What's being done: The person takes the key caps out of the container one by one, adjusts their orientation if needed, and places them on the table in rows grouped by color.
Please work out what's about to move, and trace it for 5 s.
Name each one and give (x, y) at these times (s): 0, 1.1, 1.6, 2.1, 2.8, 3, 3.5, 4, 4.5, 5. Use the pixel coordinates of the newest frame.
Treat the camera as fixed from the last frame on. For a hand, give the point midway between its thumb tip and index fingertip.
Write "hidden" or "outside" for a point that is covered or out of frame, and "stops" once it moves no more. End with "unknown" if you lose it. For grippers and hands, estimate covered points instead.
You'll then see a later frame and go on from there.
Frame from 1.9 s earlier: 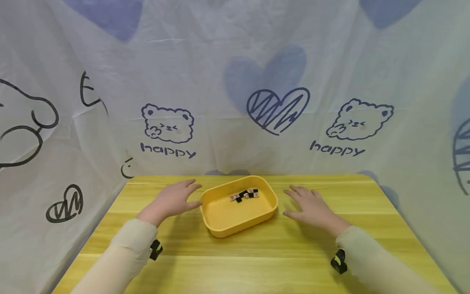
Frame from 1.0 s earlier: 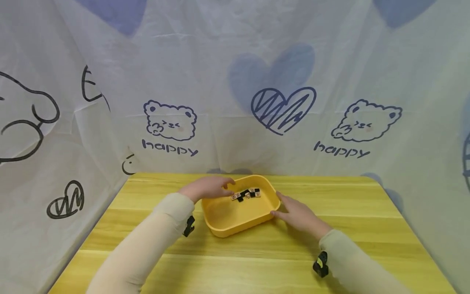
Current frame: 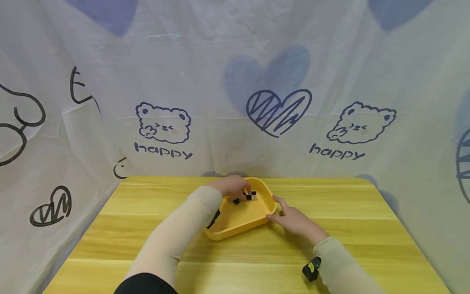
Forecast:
pink keycap: hidden hidden hidden (247, 197) (241, 202) (241, 207) (249, 224) (262, 237) (268, 243) (268, 246)
left hand: (246, 194) (240, 195) (241, 194) (247, 195) (244, 203) (245, 207) (249, 220) (262, 234) (268, 240) (267, 242)

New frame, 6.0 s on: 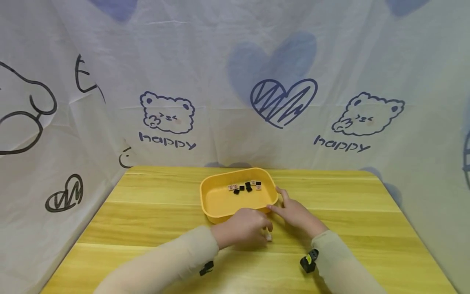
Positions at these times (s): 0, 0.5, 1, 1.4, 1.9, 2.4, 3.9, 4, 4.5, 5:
pink keycap: (258, 188) hidden hidden hidden hidden hidden (258, 199) (260, 200) (262, 216) (258, 233)
left hand: (266, 230) (257, 202) (255, 190) (255, 185) (257, 186) (253, 190) (258, 198) (259, 198) (260, 213) (256, 230)

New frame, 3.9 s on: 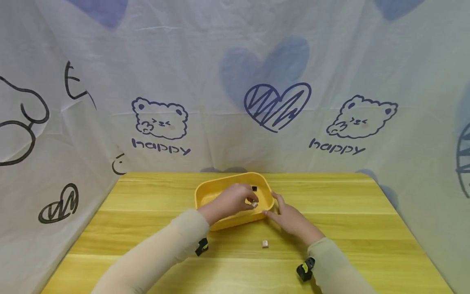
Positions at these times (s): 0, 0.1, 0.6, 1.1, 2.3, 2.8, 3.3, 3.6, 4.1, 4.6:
pink keycap: (254, 204) (255, 205) (259, 222) (255, 239) (259, 243) stops
left hand: (254, 203) (255, 203) (256, 218) (253, 235) (255, 240) (255, 240) (255, 240) (255, 239) (255, 233) (252, 209)

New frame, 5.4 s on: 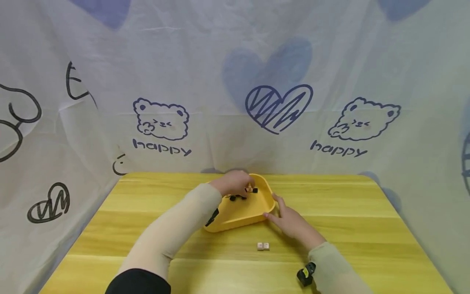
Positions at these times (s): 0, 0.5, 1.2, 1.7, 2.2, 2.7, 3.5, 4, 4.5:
pink keycap: (250, 189) (250, 192) (250, 195) (251, 196) (252, 202) (253, 214) (252, 244) stops
left hand: (248, 190) (251, 191) (247, 197) (251, 197) (252, 201) (252, 212) (251, 240) stops

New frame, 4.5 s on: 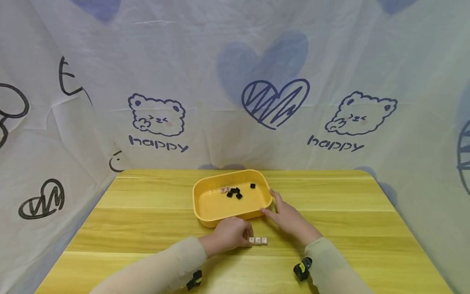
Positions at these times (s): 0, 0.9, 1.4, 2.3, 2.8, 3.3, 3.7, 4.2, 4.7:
pink keycap: (228, 189) (228, 189) hidden hidden hidden hidden (227, 198) (233, 203) (237, 216)
left hand: (249, 238) (249, 215) (239, 196) (233, 191) (230, 193) (229, 195) (230, 196) (236, 201) (238, 213)

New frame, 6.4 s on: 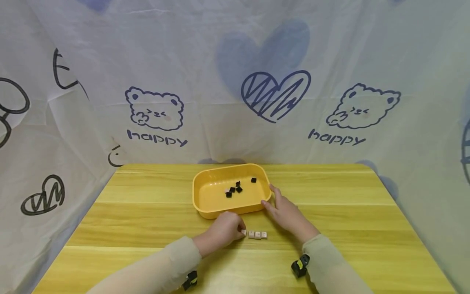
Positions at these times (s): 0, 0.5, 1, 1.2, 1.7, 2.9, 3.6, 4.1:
left hand: (244, 229) (245, 230) (246, 230) (246, 231) (247, 212) (227, 188) stops

